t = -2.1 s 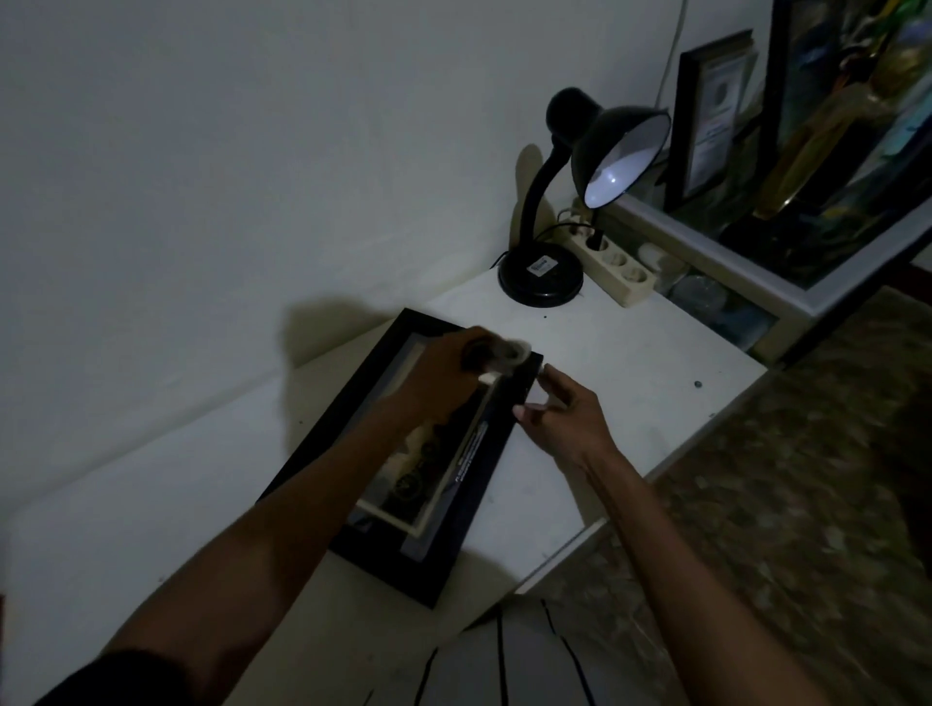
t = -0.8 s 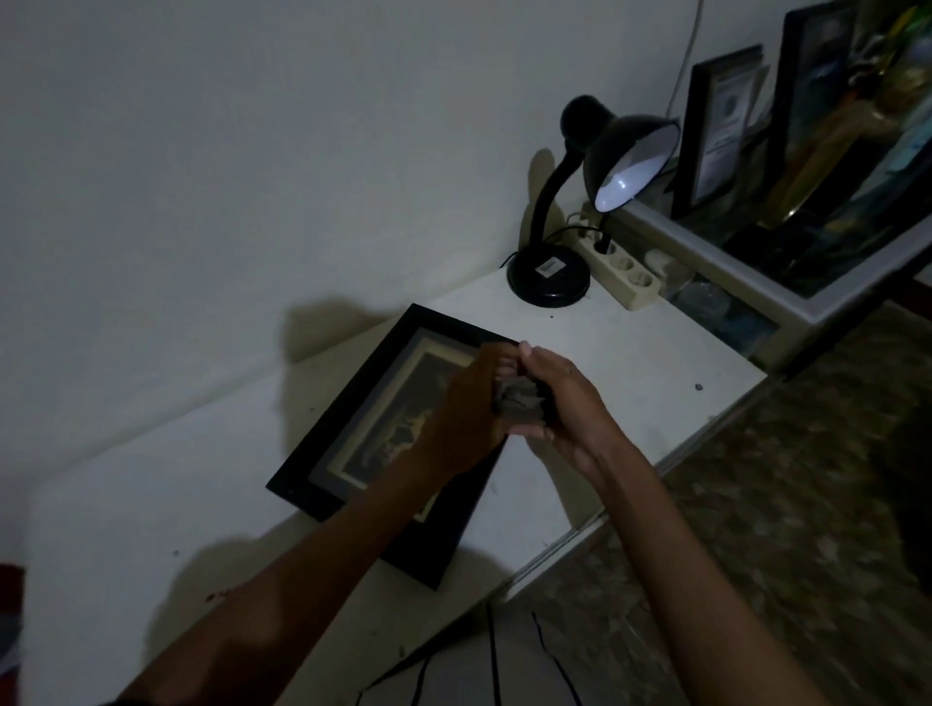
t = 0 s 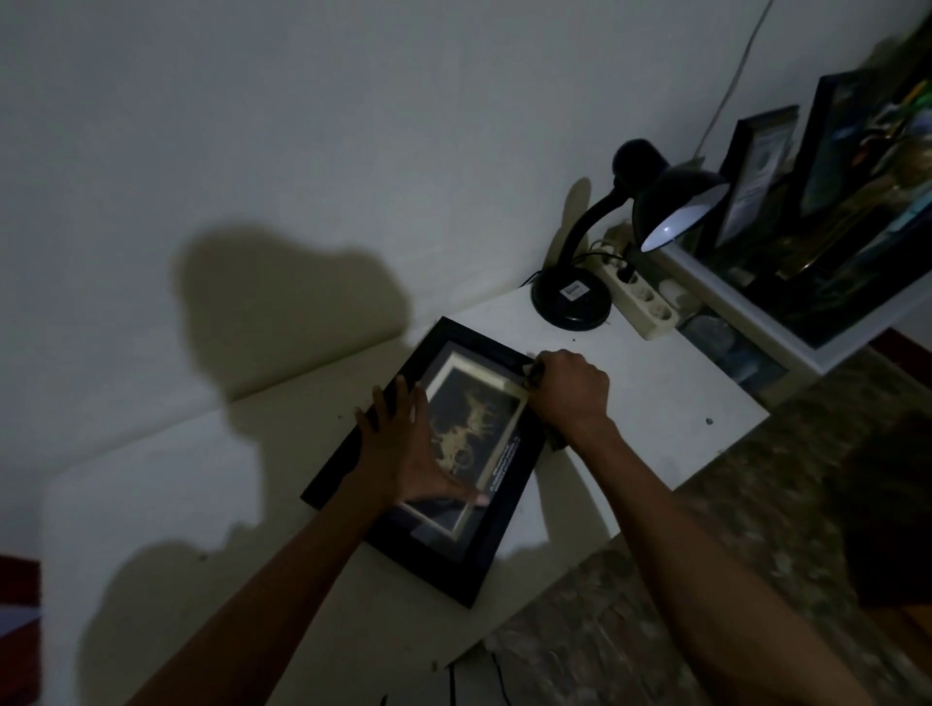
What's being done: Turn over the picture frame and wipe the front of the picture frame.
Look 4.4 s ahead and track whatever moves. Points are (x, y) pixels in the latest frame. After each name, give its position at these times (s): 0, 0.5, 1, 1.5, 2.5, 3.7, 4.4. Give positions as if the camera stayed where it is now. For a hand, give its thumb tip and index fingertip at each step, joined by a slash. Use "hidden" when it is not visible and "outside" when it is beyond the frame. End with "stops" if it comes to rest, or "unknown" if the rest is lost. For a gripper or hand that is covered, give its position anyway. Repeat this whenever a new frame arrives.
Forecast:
grey wiping cloth: (536, 373) (512, 351) (424, 382) (432, 361) (354, 484) (339, 490) (449, 533)
left hand: (487, 496)/(419, 379) (418, 510)/(380, 387) (375, 535)/(349, 408) (363, 538)/(351, 424) (357, 552)/(356, 467) (349, 553)/(349, 484) (351, 545)/(350, 477)
right hand: (540, 384)/(540, 375) (498, 362)/(504, 349) (431, 398)/(411, 375) (440, 379)/(423, 352) (365, 497)/(344, 469) (353, 498)/(329, 481) (478, 542)/(428, 540)

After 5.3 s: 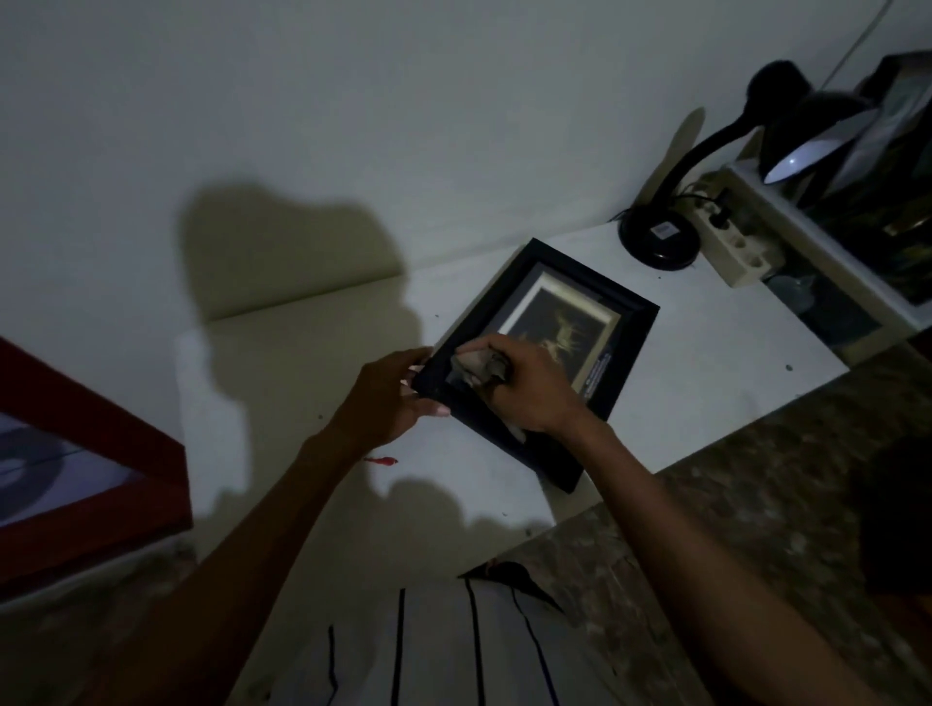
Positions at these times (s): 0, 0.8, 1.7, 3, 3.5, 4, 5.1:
black picture frame with gold carriage art: (539, 357) (539, 355) (541, 352) (566, 344) (568, 339) (563, 344) (575, 368)
grey wiping cloth: (479, 368) (463, 402) (520, 438) (441, 306) (374, 346) (433, 345) (511, 312)
left hand: (446, 419)/(434, 359) (417, 393)/(422, 356) (415, 372)/(417, 361) (487, 297)/(467, 293) (379, 335)/(373, 339) (454, 344)/(432, 356) (519, 341)/(501, 314)
right hand: (494, 387)/(461, 359) (484, 400)/(444, 411) (546, 436)/(502, 451) (453, 348)/(441, 284) (497, 303)/(482, 274) (518, 291)/(517, 255) (573, 325)/(570, 264)

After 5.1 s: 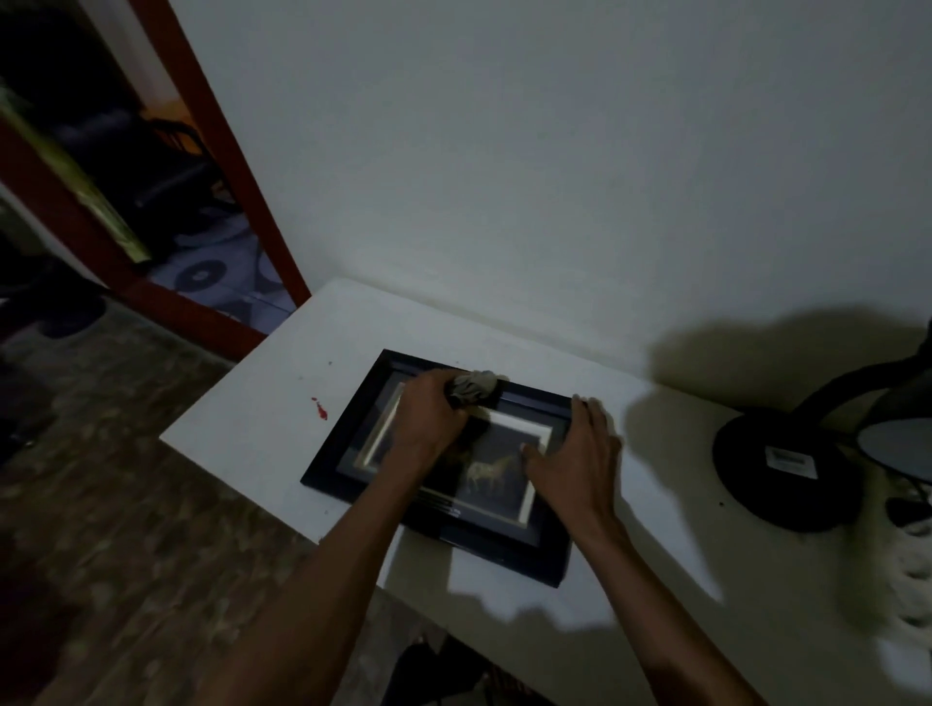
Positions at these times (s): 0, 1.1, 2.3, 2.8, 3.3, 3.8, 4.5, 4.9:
black picture frame with gold carriage art: (449, 459) (453, 459) (473, 458) (472, 459) (469, 466) (468, 468) (461, 471) (459, 481)
grey wiping cloth: (473, 387) (494, 409) (543, 383) (559, 368) (577, 419) (576, 472) (520, 589) (443, 464)
left hand: (453, 411)/(467, 382) (479, 429)/(489, 408) (538, 407)/(533, 383) (545, 389)/(555, 363) (542, 436)/(573, 412) (524, 485)/(576, 454) (481, 585)/(529, 578) (439, 473)/(448, 448)
right hand: (526, 445)/(582, 396) (513, 441)/(569, 391) (563, 455)/(569, 424) (567, 468)/(583, 413) (603, 433)/(593, 422) (583, 428)/(583, 424) (582, 427)/(587, 419) (590, 426)/(600, 404)

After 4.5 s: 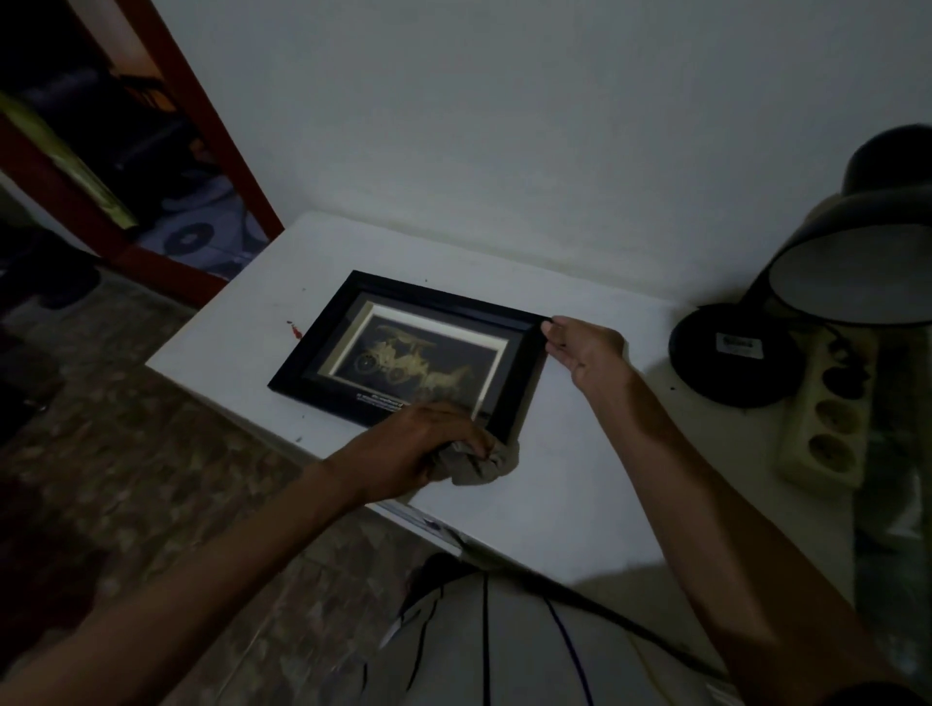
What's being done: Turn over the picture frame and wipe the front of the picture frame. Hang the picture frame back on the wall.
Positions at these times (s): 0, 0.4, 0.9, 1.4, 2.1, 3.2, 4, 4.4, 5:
grey wiping cloth: (473, 460) (396, 347) (395, 368) (463, 388) (587, 388) (681, 491) (664, 500) (701, 520) (701, 520)
left hand: (438, 459)/(481, 450) (391, 357)/(397, 331) (382, 391)/(389, 372) (438, 374)/(444, 356) (539, 363)/(537, 383) (632, 458)/(649, 446) (649, 512)/(663, 457) (461, 386)/(465, 348) (366, 309)/(355, 289)
right hand: (541, 327)/(548, 323) (546, 322)/(557, 303) (493, 389)/(493, 373) (479, 356)/(469, 357) (651, 375)/(620, 354) (754, 484)/(762, 463) (694, 522)/(702, 477) (573, 414)/(588, 379) (506, 360)/(548, 346)

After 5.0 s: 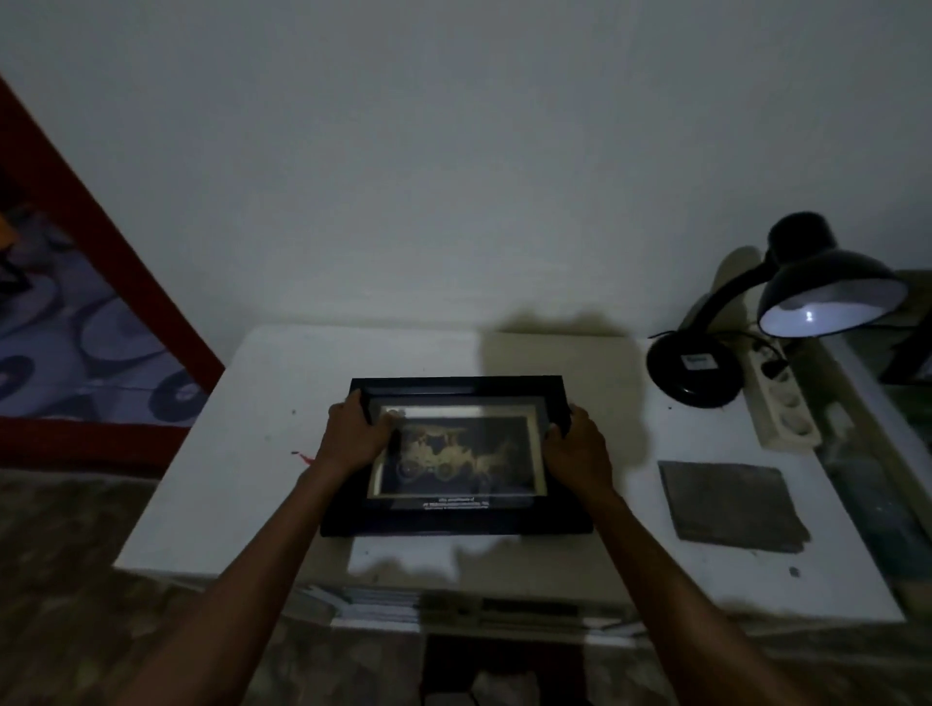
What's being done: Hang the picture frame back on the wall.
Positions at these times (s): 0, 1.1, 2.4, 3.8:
black picture frame with gold carriage art: (457, 454) (466, 376) (461, 456) (480, 426)
left hand: (394, 415)/(365, 398) (362, 334)/(330, 308) (379, 430)/(389, 418) (412, 384)/(445, 390)
right hand: (551, 425)/(574, 402) (580, 382)/(601, 344) (484, 482)/(487, 457) (487, 439)/(486, 414)

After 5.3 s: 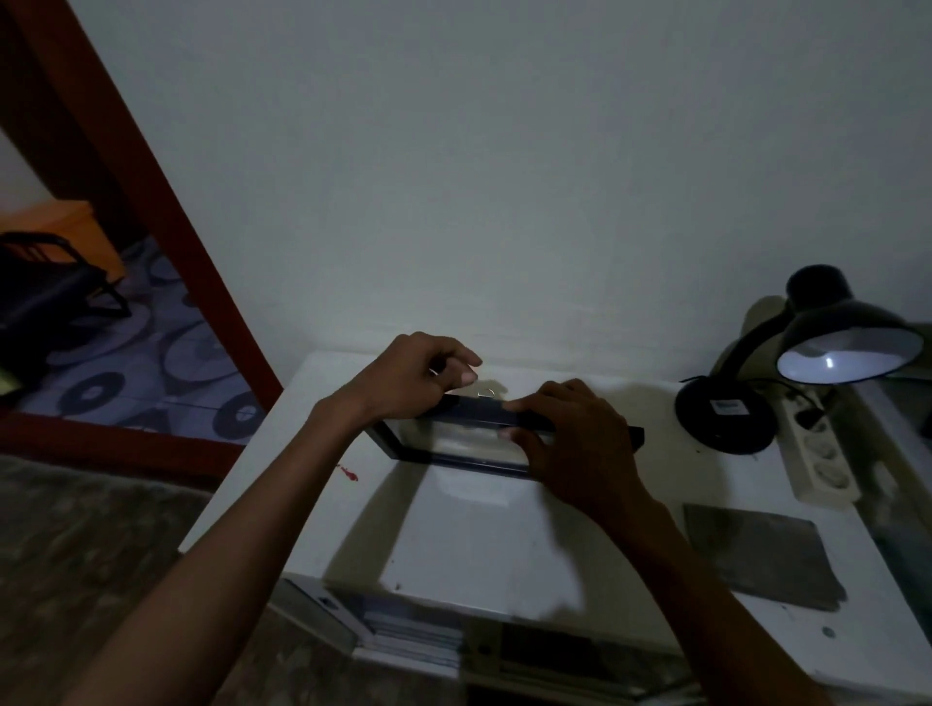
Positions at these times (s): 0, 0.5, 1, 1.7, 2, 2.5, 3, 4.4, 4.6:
black picture frame with gold carriage art: (495, 434) (484, 428) (483, 422) (499, 376) (543, 206) outside outside outside outside
left hand: (467, 372)/(478, 365) (394, 376)/(374, 348) (370, 382)/(373, 372) (376, 347)/(369, 320) (382, 171)/(376, 128) outside outside outside outside
right hand: (506, 432)/(510, 408) (526, 410)/(540, 393) (561, 409)/(629, 374) (632, 386)/(633, 363) (724, 197)/(730, 163) outside outside outside outside

